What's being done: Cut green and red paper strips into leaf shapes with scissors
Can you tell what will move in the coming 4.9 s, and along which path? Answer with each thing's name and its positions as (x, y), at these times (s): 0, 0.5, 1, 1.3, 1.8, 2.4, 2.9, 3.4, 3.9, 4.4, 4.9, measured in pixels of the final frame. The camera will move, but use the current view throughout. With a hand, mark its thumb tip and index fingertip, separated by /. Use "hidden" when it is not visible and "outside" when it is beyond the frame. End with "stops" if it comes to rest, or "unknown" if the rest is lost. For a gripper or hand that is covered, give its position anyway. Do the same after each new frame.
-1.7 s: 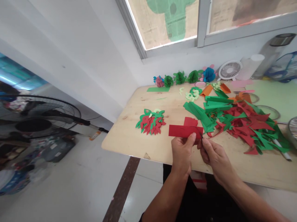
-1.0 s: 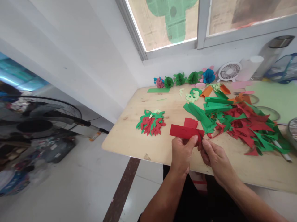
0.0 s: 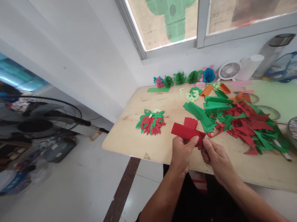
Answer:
left hand: (200, 136)/(201, 140) (200, 136)/(201, 139) (201, 136)/(201, 140) (200, 135)/(200, 138) (199, 135)/(199, 137) (198, 135)/(198, 136) (198, 135)/(198, 135) (197, 136)/(199, 134) (197, 137)/(199, 136) (197, 137)/(198, 136) (194, 136)/(194, 140)

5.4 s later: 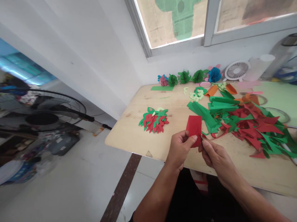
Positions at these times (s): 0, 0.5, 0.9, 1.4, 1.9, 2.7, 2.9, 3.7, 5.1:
red paper strip: (195, 130) (195, 131) (196, 131) (196, 131) (197, 131) (195, 141) (196, 143) (198, 140) (199, 140)
right hand: (202, 140)/(200, 152) (201, 139)/(200, 152) (201, 139)/(199, 152) (201, 139)/(200, 152) (200, 139)/(199, 152) (202, 140)/(204, 154) (202, 139)/(204, 155) (206, 140)/(208, 156) (208, 142)/(213, 157)

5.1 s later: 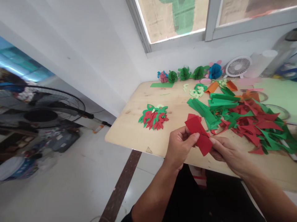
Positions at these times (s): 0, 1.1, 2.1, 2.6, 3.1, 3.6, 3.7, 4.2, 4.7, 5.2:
red paper strip: (199, 136) (197, 136) (207, 138) (208, 137) (208, 137) (208, 137) (208, 137) (208, 139) (206, 140) (204, 140)
left hand: (202, 134)/(201, 136) (199, 135)/(198, 137) (206, 137)/(206, 141) (206, 136)/(206, 138) (208, 136)/(206, 136) (208, 136)/(207, 136) (208, 136)/(207, 136) (208, 138)/(208, 138) (206, 139)/(205, 137) (203, 138)/(201, 140)
right hand: (207, 138)/(212, 152) (206, 140)/(206, 153) (210, 139)/(209, 153) (209, 139)/(214, 154) (211, 137)/(213, 153) (210, 138)/(214, 154) (211, 138)/(215, 154) (210, 141)/(215, 155) (210, 140)/(210, 154) (208, 140)/(211, 155)

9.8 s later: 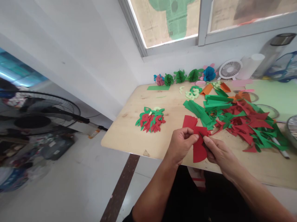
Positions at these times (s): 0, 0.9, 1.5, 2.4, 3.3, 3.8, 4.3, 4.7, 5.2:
red paper strip: (200, 144) (200, 144) (200, 146) (199, 149) (196, 146) (195, 134) (198, 132) (191, 130) (192, 130)
small dark scissors: hidden hidden hidden hidden (206, 138) (221, 138) (220, 136) (217, 128) (207, 144)
left hand: (202, 135)/(196, 139) (203, 134)/(198, 138) (202, 135)/(199, 138) (201, 136)/(199, 138) (197, 132)/(195, 135) (187, 125)/(185, 128) (189, 129)/(186, 132) (193, 133)/(194, 135) (195, 132)/(196, 130)
right hand: (203, 136)/(209, 150) (203, 135)/(210, 150) (202, 136)/(210, 151) (202, 136)/(209, 151) (206, 132)/(205, 144) (214, 132)/(215, 133) (204, 134)/(211, 138) (213, 125)/(208, 129) (207, 139)/(201, 151)

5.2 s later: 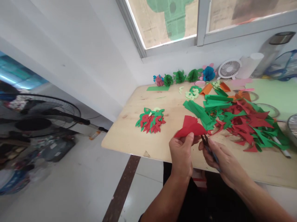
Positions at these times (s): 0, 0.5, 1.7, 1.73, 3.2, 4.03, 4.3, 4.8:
red paper strip: (191, 131) (192, 131) (192, 130) (192, 130) (191, 132) (192, 130) (196, 131) (198, 130)
left hand: (195, 132)/(195, 131) (195, 132)/(197, 132) (195, 132)/(197, 132) (195, 133)/(197, 132) (191, 133)/(189, 136) (191, 132)/(187, 135) (197, 137)/(194, 139) (199, 137)/(197, 138)
right hand: (207, 139)/(201, 151) (205, 136)/(201, 149) (204, 136)/(201, 149) (204, 136)/(201, 149) (202, 137)/(201, 151) (206, 141)/(201, 153) (205, 139)/(202, 150) (204, 138)/(208, 154)

